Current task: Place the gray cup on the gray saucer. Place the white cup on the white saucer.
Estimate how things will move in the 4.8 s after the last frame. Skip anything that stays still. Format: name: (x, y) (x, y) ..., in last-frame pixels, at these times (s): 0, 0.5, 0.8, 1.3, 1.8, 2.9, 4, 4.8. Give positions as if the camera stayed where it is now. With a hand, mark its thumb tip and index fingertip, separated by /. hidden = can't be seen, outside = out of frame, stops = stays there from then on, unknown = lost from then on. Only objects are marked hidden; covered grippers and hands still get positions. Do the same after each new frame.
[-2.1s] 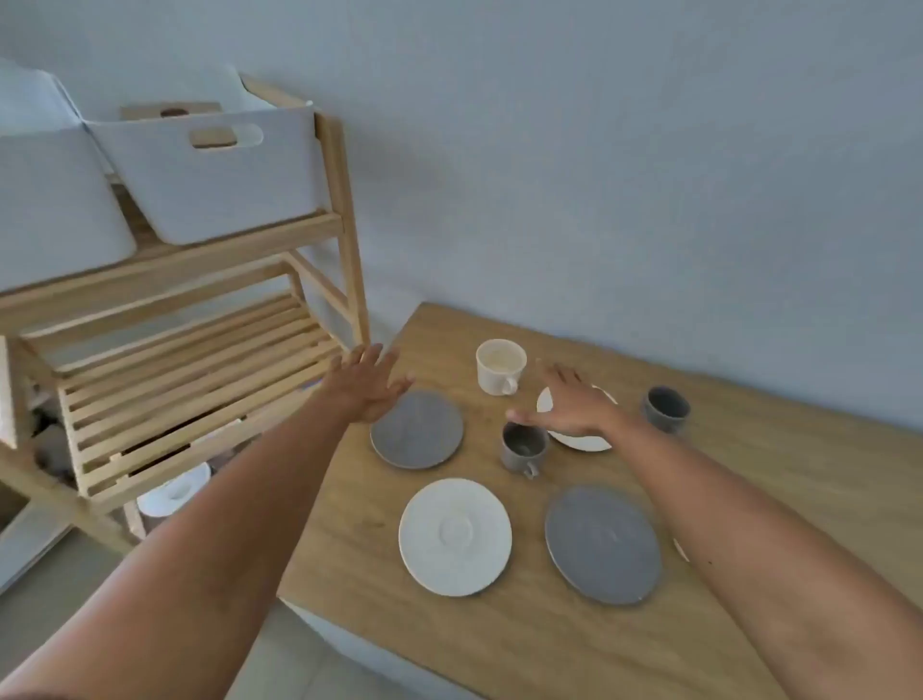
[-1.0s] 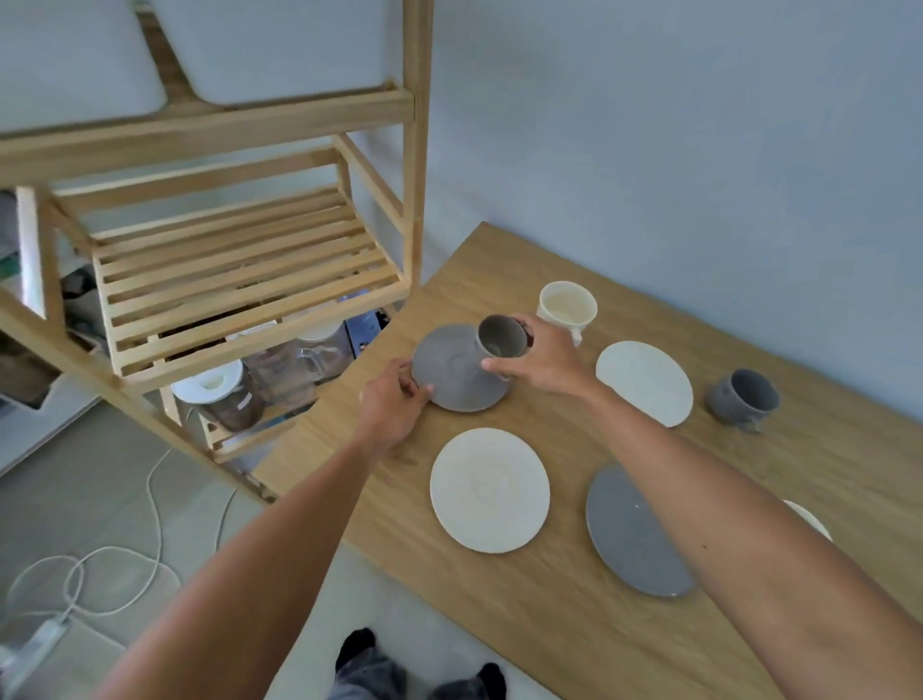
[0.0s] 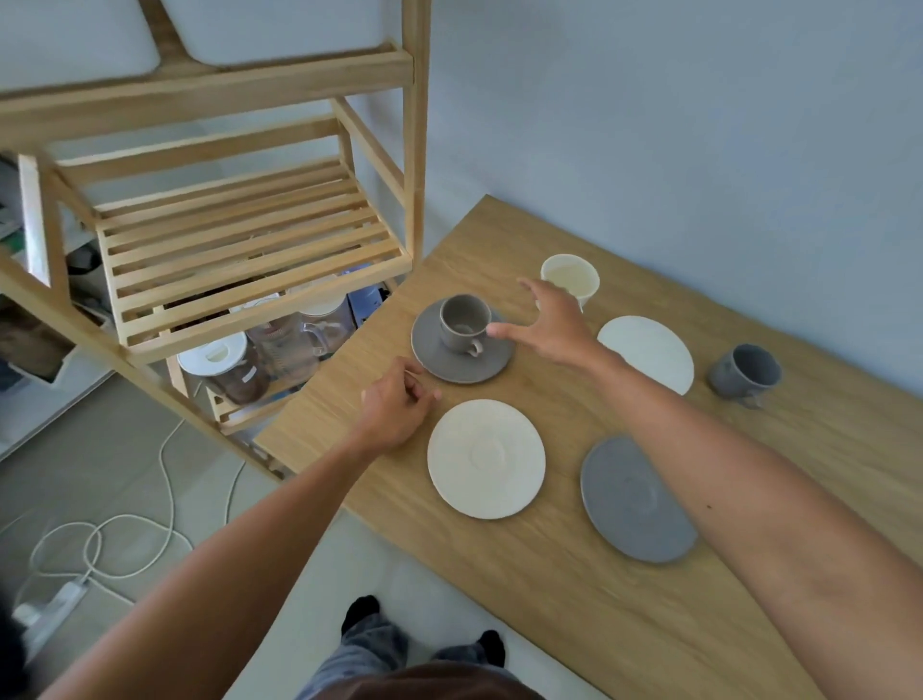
white cup: (570, 280) (565, 286) (570, 290) (543, 399) (503, 446) (500, 434) stops
gray cup: (744, 372) (744, 372) (744, 372) (744, 372) (744, 372) (744, 372) (753, 370) (691, 479)
left hand: (440, 390)/(422, 374) (443, 430)/(436, 418) (445, 431)/(438, 423) (445, 427)/(436, 427) (444, 428)/(433, 428) (527, 365)/(518, 349) (615, 444)/(615, 436) (615, 443)/(612, 438)
right hand: (488, 327)/(520, 279) (543, 306)/(582, 273) (549, 307)/(586, 275) (517, 430)/(558, 373) (474, 480)/(517, 415) (588, 444)/(656, 376) (724, 383)/(766, 356) (659, 499)/(699, 459)

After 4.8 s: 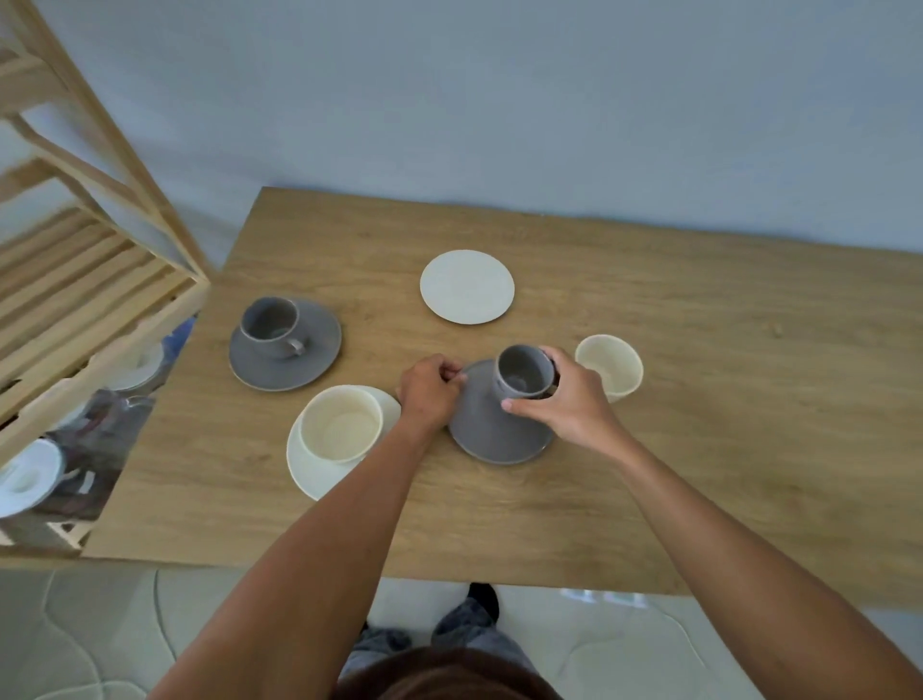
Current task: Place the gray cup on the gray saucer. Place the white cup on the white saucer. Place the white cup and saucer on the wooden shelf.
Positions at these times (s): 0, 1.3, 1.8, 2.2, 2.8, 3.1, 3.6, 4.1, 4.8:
gray cup: (524, 375) (505, 399) stops
white cup: (609, 367) (609, 367) (592, 345) (511, 252) (466, 258) (470, 258) (470, 258) (470, 256) (388, 197)
white saucer: (467, 286) (467, 286) (467, 286) (467, 286) (467, 286) (467, 286) (471, 290) (469, 287) (396, 236)
left hand: (464, 374)/(460, 370) (465, 331)/(443, 310) (453, 313)/(426, 294) (451, 311)/(427, 290) (452, 310)/(430, 288) (448, 309)/(430, 289) (446, 294)/(430, 275) (446, 289)/(424, 270) (363, 241)/(344, 218)
right hand: (502, 405)/(524, 355) (567, 392)/(621, 323) (573, 372)/(602, 320) (499, 285)/(512, 238) (460, 288)/(466, 238) (456, 267)/(479, 217) (505, 289)/(509, 262) (499, 296)/(502, 258) (431, 243)/(438, 202)

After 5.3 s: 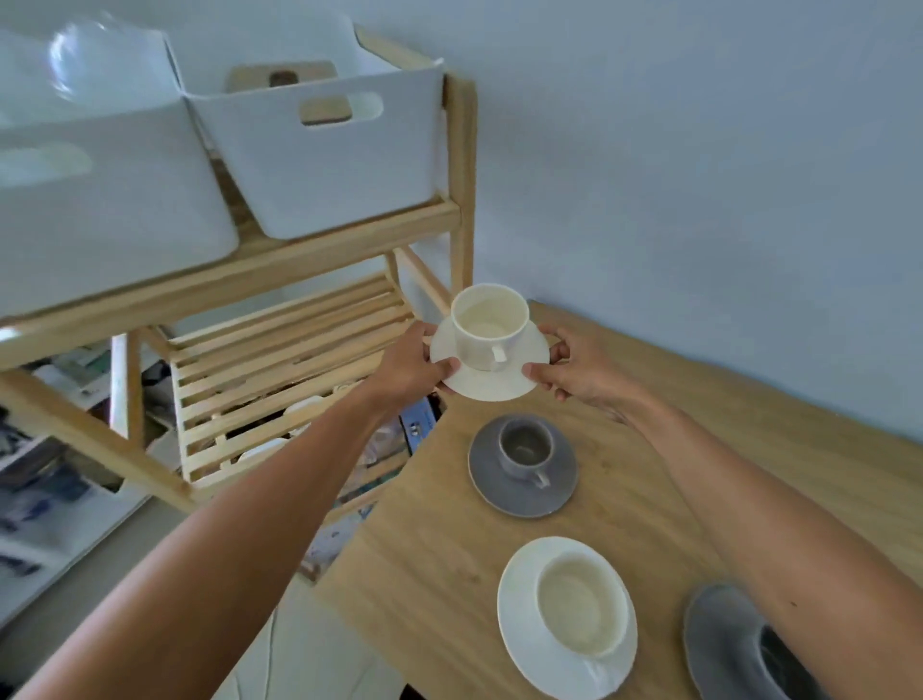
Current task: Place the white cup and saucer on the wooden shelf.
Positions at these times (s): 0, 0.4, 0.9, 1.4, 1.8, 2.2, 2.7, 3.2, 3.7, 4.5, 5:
white cup: (581, 608) (581, 608) (581, 608) (581, 608) (581, 608) (581, 608) (581, 608) (581, 608) (581, 608) (577, 607) (539, 591)
white saucer: (565, 621) (565, 621) (565, 621) (565, 621) (565, 621) (565, 621) (565, 621) (565, 621) (565, 621) (561, 612) (528, 601)
white cup: (489, 325) (371, 340) (350, 328) (356, 294) (354, 285) stops
white saucer: (489, 359) (379, 372) (357, 352) (362, 315) (360, 304) stops
left hand: (455, 360)/(441, 338) (348, 379)/(333, 359) (331, 360)/(320, 346) (343, 319)/(334, 308) (342, 309)/(329, 301) (335, 305)/(320, 299) (333, 345)/(315, 318) (384, 426)/(355, 383) (496, 557)/(473, 497) (528, 629)/(507, 569) (488, 608)/(471, 551)
right hand: (524, 373)/(536, 329) (410, 377)/(423, 333) (382, 354)/(390, 325) (386, 316)/(391, 295) (383, 307)/(389, 292) (377, 302)/(387, 286) (378, 337)/(389, 299) (457, 414)/(471, 353) (627, 541)/(630, 488) (611, 636)/(613, 568) (573, 617)/(575, 543)

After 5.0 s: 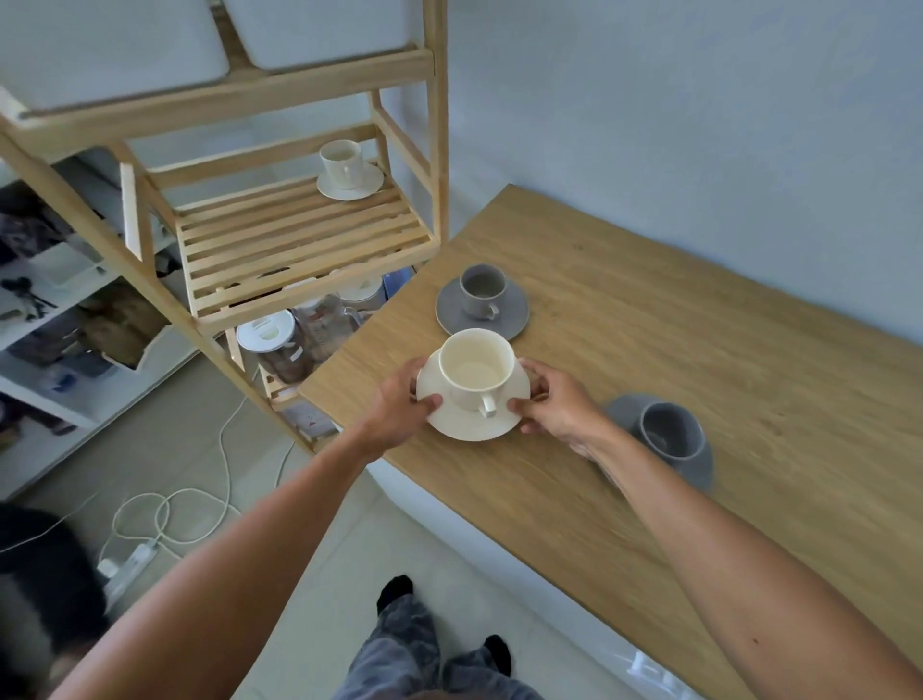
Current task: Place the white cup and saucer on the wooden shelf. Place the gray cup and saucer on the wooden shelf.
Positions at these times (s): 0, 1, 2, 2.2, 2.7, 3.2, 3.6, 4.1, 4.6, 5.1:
white cup: (476, 369) (295, 208) (246, 187) (241, 185) stops
white saucer: (473, 395) (310, 241) (258, 211) (253, 208) stops
left hand: (439, 394)/(430, 357) (274, 241)/(262, 220) (232, 211)/(219, 208) (225, 207)/(216, 211) (222, 212)/(200, 207) (249, 226)/(222, 203) (324, 237)/(302, 205) (432, 276)/(415, 242) (447, 314)/(433, 278) (448, 302)/(443, 273)
right hand: (506, 404)/(517, 358) (330, 237)/(331, 209) (279, 207)/(282, 194) (277, 205)/(278, 192) (274, 204)/(283, 187) (304, 230)/(308, 190) (375, 224)/(389, 176) (528, 261)/(549, 220) (510, 321)/(523, 291) (498, 317)/(516, 279)

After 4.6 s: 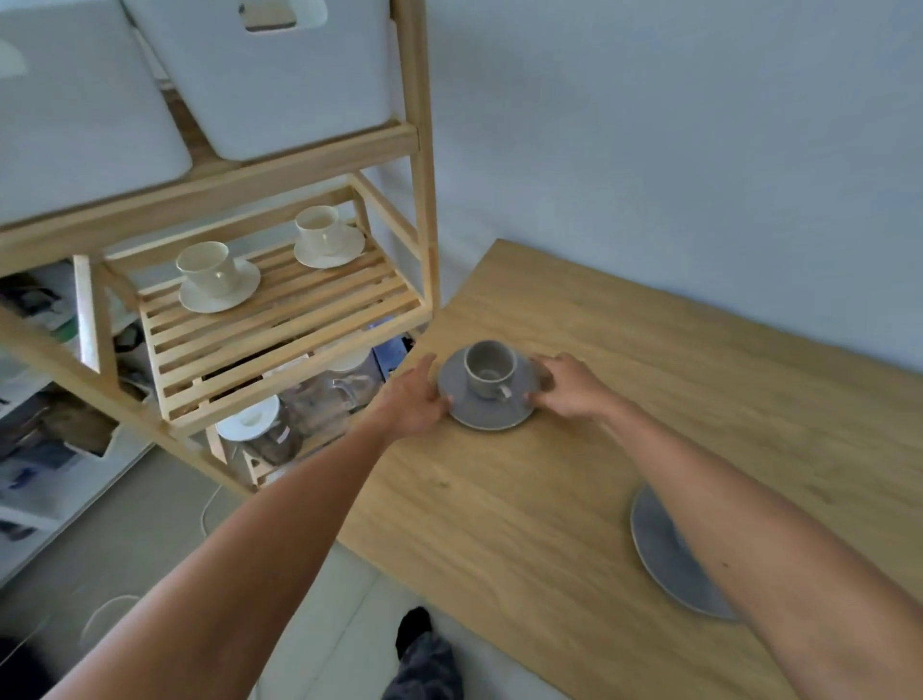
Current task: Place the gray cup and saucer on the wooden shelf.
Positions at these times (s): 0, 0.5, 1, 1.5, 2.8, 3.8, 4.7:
gray cup: (490, 369) (481, 360) (387, 305) (354, 284) (350, 275) stops
gray saucer: (489, 390) (480, 378) (387, 322) (356, 301) (356, 292) stops
gray saucer: (678, 559) (678, 559) (678, 559) (678, 559) (678, 559) (678, 559) (687, 534)
left hand: (453, 397)/(431, 356) (453, 385)/(443, 351) (361, 333)/(352, 303) (334, 310)/(322, 289) (347, 333)/(322, 303) (645, 488)/(629, 428) (663, 542)/(647, 479)
right hand: (522, 400)/(531, 362) (507, 394)/(520, 347) (416, 331)/(418, 294) (378, 306)/(380, 275) (409, 346)/(423, 297) (780, 527)/(821, 463) (726, 574)/(752, 520)

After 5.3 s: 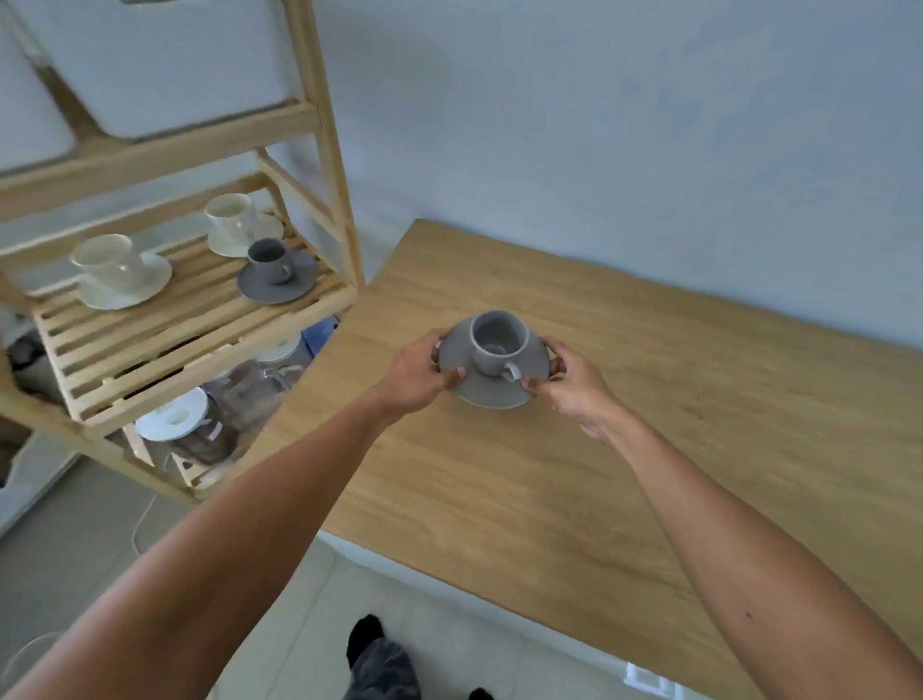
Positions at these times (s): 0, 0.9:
gray cup: (498, 342) (214, 310)
gray saucer: (493, 364) (242, 337)
left hand: (465, 370)/(455, 331) (187, 344)/(171, 310)
right hand: (519, 383)/(540, 337) (250, 333)/(261, 291)

